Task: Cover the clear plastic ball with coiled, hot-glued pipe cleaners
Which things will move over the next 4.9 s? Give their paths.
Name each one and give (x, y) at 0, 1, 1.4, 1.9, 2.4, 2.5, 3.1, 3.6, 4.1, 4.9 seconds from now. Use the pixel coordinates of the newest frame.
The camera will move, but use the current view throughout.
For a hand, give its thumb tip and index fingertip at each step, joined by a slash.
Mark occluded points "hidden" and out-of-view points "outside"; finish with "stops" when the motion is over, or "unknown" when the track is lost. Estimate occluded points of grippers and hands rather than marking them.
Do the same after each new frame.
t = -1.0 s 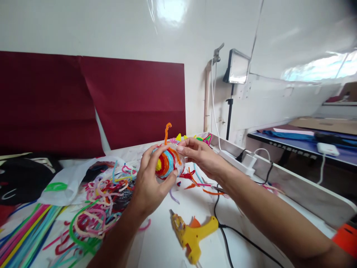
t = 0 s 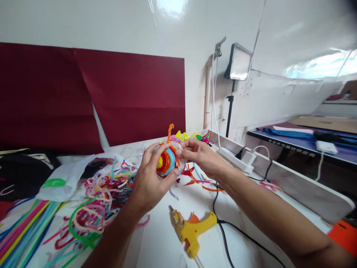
clear plastic ball with coiled pipe cleaners: (170, 160) (170, 162) (170, 162) (170, 163) (176, 165) stops
left hand: (173, 166)/(170, 145) (174, 167)/(171, 148) (177, 166)/(173, 149) (172, 169)/(172, 151) (176, 172)/(177, 153) (175, 172)/(177, 153) (176, 173)/(180, 153) stops
right hand: (171, 155)/(182, 150) (173, 162)/(181, 155) (173, 163)/(182, 156) (177, 159)/(184, 155) (180, 161)/(186, 155) (181, 161)/(184, 155) (183, 167)/(185, 155) (183, 172)/(184, 155) (180, 178)/(183, 154) (185, 172)/(187, 155)

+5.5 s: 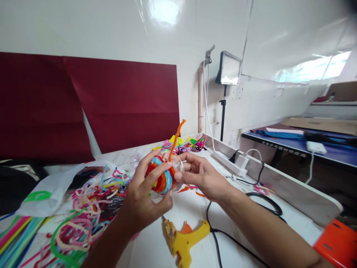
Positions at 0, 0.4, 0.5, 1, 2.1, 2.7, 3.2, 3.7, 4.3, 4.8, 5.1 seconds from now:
left hand: (165, 185)/(172, 164) (165, 187)/(172, 166) (165, 187)/(171, 166) (164, 188)/(171, 167) (164, 190)/(172, 170) (166, 189)/(173, 166) (165, 190)/(173, 165) (163, 189)/(170, 161) (163, 184)/(162, 154) (168, 174)/(154, 154) (167, 173)/(154, 155)
right hand: (173, 182)/(175, 166) (171, 189)/(173, 167) (171, 190)/(172, 167) (170, 198)/(172, 168) (169, 195)/(173, 170) (171, 184)/(172, 166) (170, 185)/(172, 166) (169, 189)/(172, 168) (168, 185)/(176, 168) (164, 187)/(174, 172) (161, 189)/(173, 174)

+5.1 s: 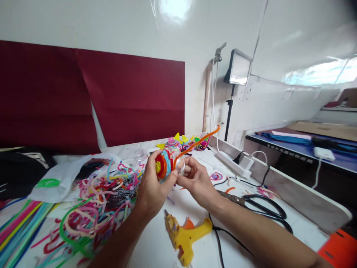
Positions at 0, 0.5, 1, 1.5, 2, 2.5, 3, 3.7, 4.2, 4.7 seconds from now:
clear plastic ball with coiled pipe cleaners: (167, 165) (167, 162) (165, 168) (137, 190) (135, 202) (143, 207) (151, 218) (151, 221) stops
yellow hot glue gun: (185, 236) (185, 236) (185, 236) (185, 236) (184, 238) (205, 196) (203, 219) hidden hidden (203, 231)
left hand: (173, 169)/(161, 150) (172, 169)/(164, 149) (170, 173)/(162, 154) (145, 195)/(136, 174) (143, 211)/(135, 188) (147, 220)/(142, 192) (151, 237)/(153, 199) (152, 242)/(155, 201) stops
right hand: (168, 183)/(180, 170) (168, 182)/(180, 170) (164, 192)/(176, 176) (202, 228)/(184, 219) (201, 239)/(188, 230) (202, 209)/(194, 206) (203, 240)/(193, 231) unknown

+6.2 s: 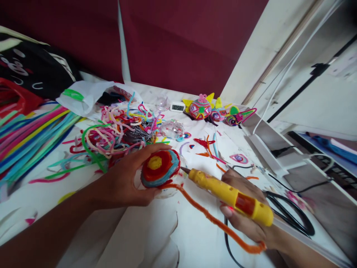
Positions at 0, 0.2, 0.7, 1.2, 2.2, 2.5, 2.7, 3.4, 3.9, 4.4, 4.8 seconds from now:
clear plastic ball with coiled pipe cleaners: (161, 170) (161, 171) (161, 172) (161, 172) (155, 159) (159, 162) (158, 162) (162, 171) (163, 175) stops
yellow hot glue gun: (230, 196) (229, 195) (227, 194) (222, 194) (196, 187) stops
left hand: (155, 185)/(166, 150) (156, 186)/(166, 150) (155, 187)/(166, 149) (153, 191)/(166, 150) (154, 176)/(158, 136) (157, 179)/(161, 139) (157, 180)/(161, 140) (156, 190)/(167, 147) (153, 193)/(169, 150) (154, 193)/(169, 149) (157, 194)/(169, 150)
right hand: (219, 208)/(225, 206) (219, 208)/(224, 205) (221, 204)/(229, 207) (216, 202)/(223, 202) (201, 201)/(198, 179) (191, 195)/(188, 176) (194, 163)/(191, 171) (185, 155)/(186, 161) (183, 159)/(184, 165) (181, 160)/(188, 166) (180, 170)/(190, 155)

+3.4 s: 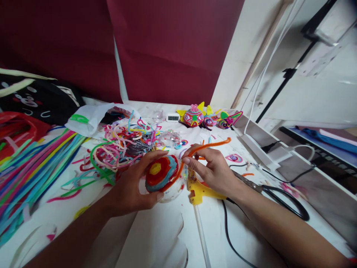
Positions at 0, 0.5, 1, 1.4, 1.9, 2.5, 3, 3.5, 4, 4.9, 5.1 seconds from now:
clear plastic ball with coiled pipe cleaners: (165, 176) (166, 179) (167, 179) (167, 180) (185, 156) (207, 132) (202, 135) (201, 138) (196, 138) (189, 144) (184, 148)
left hand: (161, 193)/(167, 154) (159, 197)/(169, 157) (160, 196)/(168, 157) (162, 197)/(169, 157) (177, 179)/(192, 137) (211, 144)/(211, 115) (207, 147)/(204, 119) (211, 144)/(199, 119) (203, 142)/(197, 124) (194, 152)/(188, 129) (190, 156)/(184, 135)
right hand: (181, 159)/(184, 165) (181, 164)/(182, 168) (179, 164)/(186, 169) (179, 172)/(187, 159) (212, 147)/(214, 137) (237, 124)/(236, 122) (229, 130)/(232, 127) (226, 133)/(230, 130) (219, 136)/(217, 134) (206, 152)/(211, 142) (199, 157)/(205, 148)

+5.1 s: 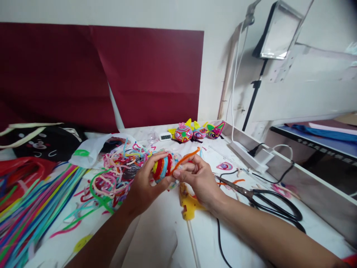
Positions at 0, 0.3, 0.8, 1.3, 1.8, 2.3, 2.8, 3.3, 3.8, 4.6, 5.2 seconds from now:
clear plastic ball with coiled pipe cleaners: (165, 168) (157, 178) (140, 181) (142, 184) (149, 189) (153, 193) (154, 195) stops
yellow hot glue gun: (190, 203) (190, 203) (190, 203) (199, 192) (203, 207) (191, 214) (194, 214) (190, 215) (190, 215) (190, 209) (195, 204)
left hand: (172, 174)/(167, 156) (164, 183)/(158, 165) (145, 186)/(140, 168) (146, 190)/(142, 171) (152, 196)/(149, 173) (157, 200)/(153, 176) (158, 201)/(154, 176) (158, 203)/(154, 177) (159, 203)/(155, 177) (157, 204)/(154, 178) (158, 206)/(155, 178)
right hand: (171, 176)/(183, 166) (164, 185)/(172, 173) (206, 212)/(190, 197) (200, 206)/(195, 192) (203, 223)/(193, 202) (191, 225)/(188, 210) (195, 226)/(188, 209) (193, 223)/(185, 211) (193, 223)/(186, 213) (190, 217)/(188, 209) (196, 215)/(192, 204)

